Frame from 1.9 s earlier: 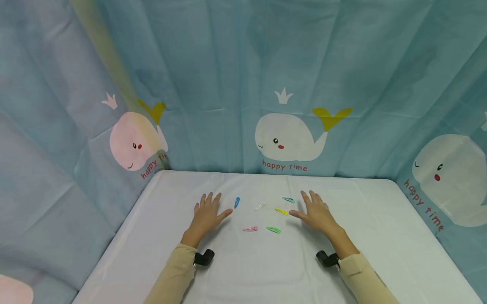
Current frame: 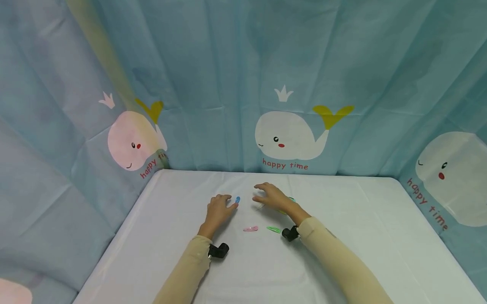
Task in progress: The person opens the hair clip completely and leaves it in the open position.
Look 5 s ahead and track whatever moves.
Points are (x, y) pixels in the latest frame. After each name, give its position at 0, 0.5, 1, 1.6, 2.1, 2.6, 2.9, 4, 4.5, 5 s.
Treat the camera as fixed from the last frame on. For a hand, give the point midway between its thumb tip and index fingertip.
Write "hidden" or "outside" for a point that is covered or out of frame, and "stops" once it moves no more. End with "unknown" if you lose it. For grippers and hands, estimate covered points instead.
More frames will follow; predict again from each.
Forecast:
blue snap hair clip: (237, 200) (237, 200) (237, 201) (238, 202) (239, 205) (242, 205) (244, 204) (252, 205) stops
left hand: (229, 202) (230, 205) (230, 207) (229, 207) (229, 208) (232, 207) (234, 207) (242, 206) (244, 205) (245, 204)
right hand: (248, 194) (238, 197) (234, 199) (235, 200) (238, 205) (241, 205) (243, 206) (250, 205) stops

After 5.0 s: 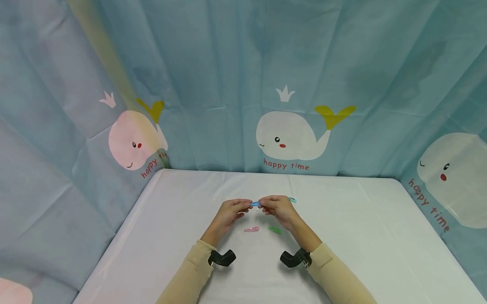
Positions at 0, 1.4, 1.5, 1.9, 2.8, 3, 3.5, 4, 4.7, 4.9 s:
blue snap hair clip: (256, 203) (255, 202) (255, 202) (256, 202) (256, 201) (256, 201) (255, 200) (252, 197) (249, 196) (247, 196)
left hand: (246, 204) (245, 202) (245, 202) (245, 202) (245, 201) (246, 201) (244, 200) (242, 199) (239, 199) (237, 200)
right hand: (254, 203) (254, 201) (254, 201) (255, 201) (256, 201) (256, 200) (254, 200) (252, 196) (249, 195) (248, 195)

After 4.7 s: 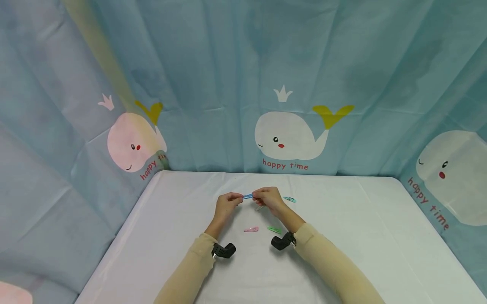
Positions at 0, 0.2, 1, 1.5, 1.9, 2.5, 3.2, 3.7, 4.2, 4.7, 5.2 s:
left hand: (238, 199) (236, 200) (232, 202) (232, 205) (232, 206) (232, 204) (247, 202) (251, 209) (251, 210) (252, 209) (253, 206)
right hand: (248, 196) (247, 195) (242, 199) (242, 201) (242, 202) (245, 198) (258, 194) (259, 201) (260, 204) (260, 204) (262, 200)

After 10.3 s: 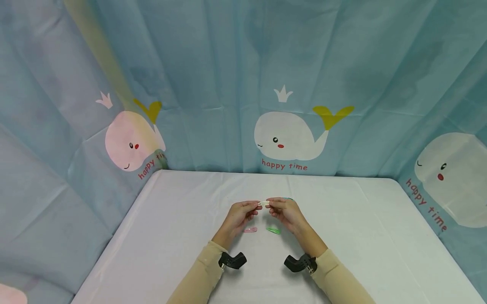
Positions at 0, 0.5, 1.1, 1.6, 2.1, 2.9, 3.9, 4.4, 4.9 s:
left hand: (254, 204) (254, 204) (256, 206) (259, 207) (256, 205) (250, 206) (235, 215) (235, 224) (238, 229)
right hand: (263, 202) (263, 202) (263, 202) (266, 200) (263, 197) (254, 198) (259, 201) (255, 214) (250, 224)

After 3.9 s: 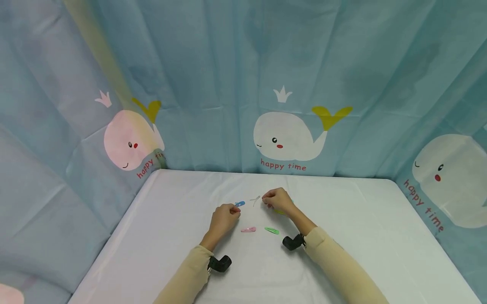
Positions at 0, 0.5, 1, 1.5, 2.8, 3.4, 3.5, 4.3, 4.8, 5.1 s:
pink snap hair clip: (248, 230) (248, 230) (248, 230) (248, 230) (252, 224) (255, 219) stops
left hand: (234, 215) (234, 223) (237, 229) (237, 233) (244, 225) (246, 219) stops
right hand: (258, 201) (254, 214) (249, 224) (247, 232) (251, 225) (254, 221) (254, 221) stops

